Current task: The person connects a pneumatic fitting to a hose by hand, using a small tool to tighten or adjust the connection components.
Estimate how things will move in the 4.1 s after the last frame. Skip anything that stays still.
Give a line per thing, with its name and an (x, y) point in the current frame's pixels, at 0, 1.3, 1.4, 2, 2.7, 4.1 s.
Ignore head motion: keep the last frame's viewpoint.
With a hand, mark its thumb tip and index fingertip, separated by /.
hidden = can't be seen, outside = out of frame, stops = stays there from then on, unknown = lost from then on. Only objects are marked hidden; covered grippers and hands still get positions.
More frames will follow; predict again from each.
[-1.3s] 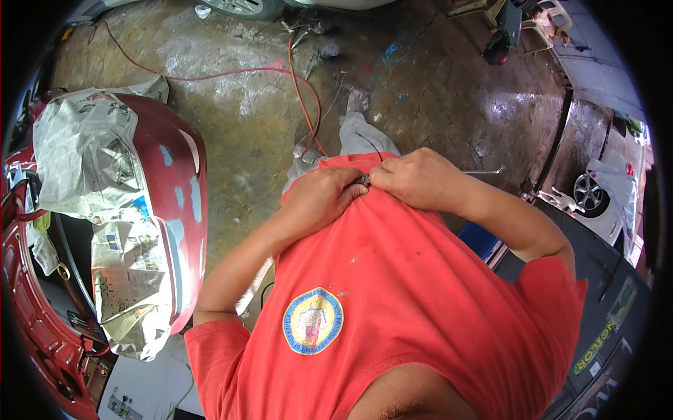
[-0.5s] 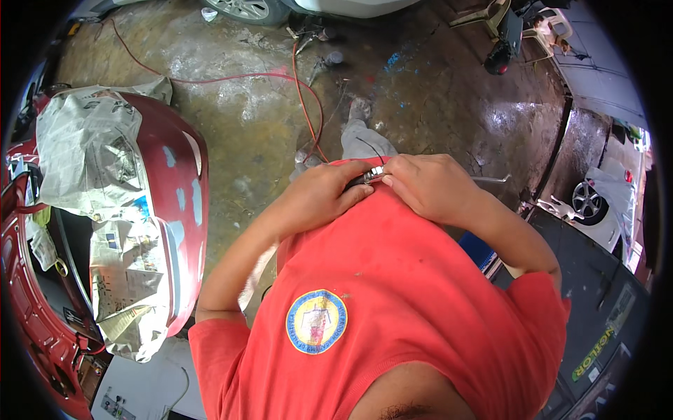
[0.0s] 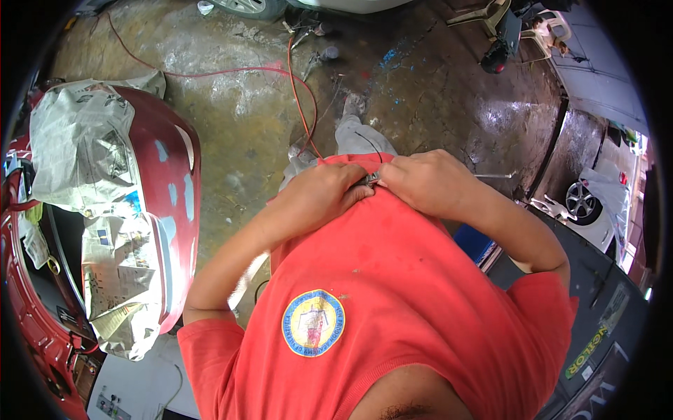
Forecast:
air hose with metal coupler: (368, 180) (357, 148) (352, 146) (378, 155) (381, 170) (376, 165)
long L-shaped metal tool: (473, 176) (394, 131) (392, 130) (430, 120) (472, 111) (439, 115)
left hand: (371, 193)/(358, 184) (365, 161)/(351, 158) (364, 160)/(354, 156) (377, 120)/(398, 137) (390, 135)/(409, 172) (399, 143)/(398, 155)
right hand: (390, 184)/(396, 179) (390, 155)/(398, 152) (408, 140)/(411, 140) (465, 129)/(445, 129) (411, 163)/(409, 149) (461, 111)/(479, 97)

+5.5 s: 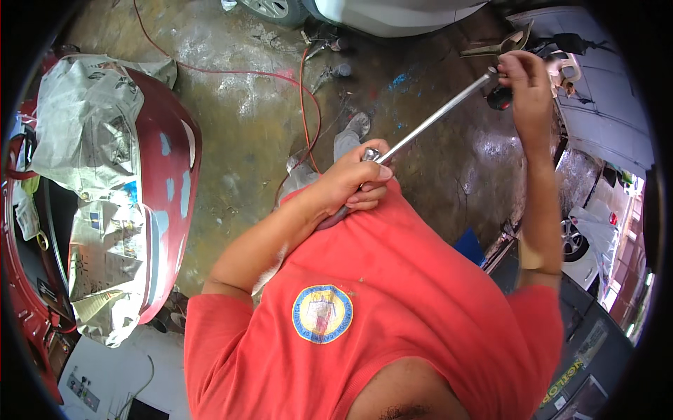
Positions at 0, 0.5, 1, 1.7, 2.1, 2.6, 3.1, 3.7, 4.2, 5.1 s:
air hose with metal coupler: (368, 159) (364, 173) (349, 208) (353, 214) (350, 213) (363, 153) (347, 162) (331, 147) (341, 102) (376, 213)
long L-shaped metal tool: (436, 115) (424, 120) (426, 118) (433, 121) (435, 130) (428, 140) (403, 147) (359, 161) (388, 125) (495, 190)
left hand: (390, 177)/(381, 166) (380, 142)/(379, 163) (378, 134)/(383, 174) (388, 143)/(386, 177) (380, 139)/(379, 169) (385, 156)/(378, 156) (358, 135)/(362, 148) (304, 104)/(332, 121) (276, 42)/(335, 57) (401, 172)/(404, 206)
right hand: (504, 66)/(501, 64) (493, 72)/(473, 84) (493, 58)/(478, 83) (494, 54)/(482, 87) (511, 78)/(490, 104) (492, 113)/(474, 119) (393, 171)/(389, 147) (364, 177)/(366, 168) (394, 151)/(394, 136) (423, 221)/(422, 211)

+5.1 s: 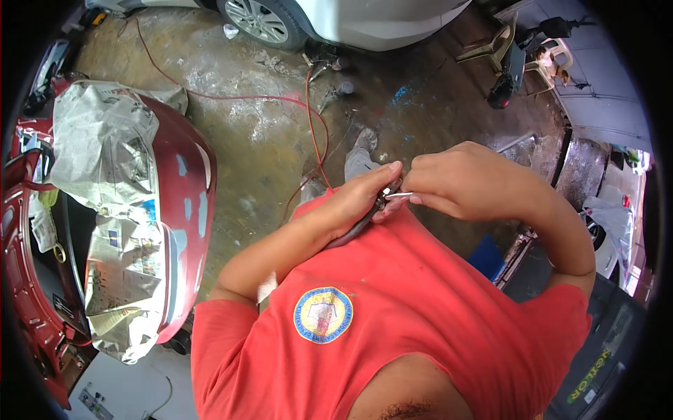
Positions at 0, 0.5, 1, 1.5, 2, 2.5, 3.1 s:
air hose with metal coupler: (379, 203) (380, 209) (381, 215) (392, 215) (382, 198) (388, 192) (385, 184)
long L-shaped metal tool: (484, 161) (440, 128) (442, 134) (456, 139) (465, 142) (474, 147) (480, 146)
left hand: (396, 161)/(404, 194) (395, 171)/(405, 197) (390, 160)/(414, 199) (406, 179)/(415, 203) (393, 169)/(402, 190) (392, 166)/(401, 183) (385, 158)/(399, 168)
right hand: (421, 201)/(419, 192) (416, 202)/(410, 198) (420, 211)/(413, 209) (420, 208)/(419, 202) (424, 199)/(416, 190) (428, 200)/(419, 191) (429, 196)/(414, 182)

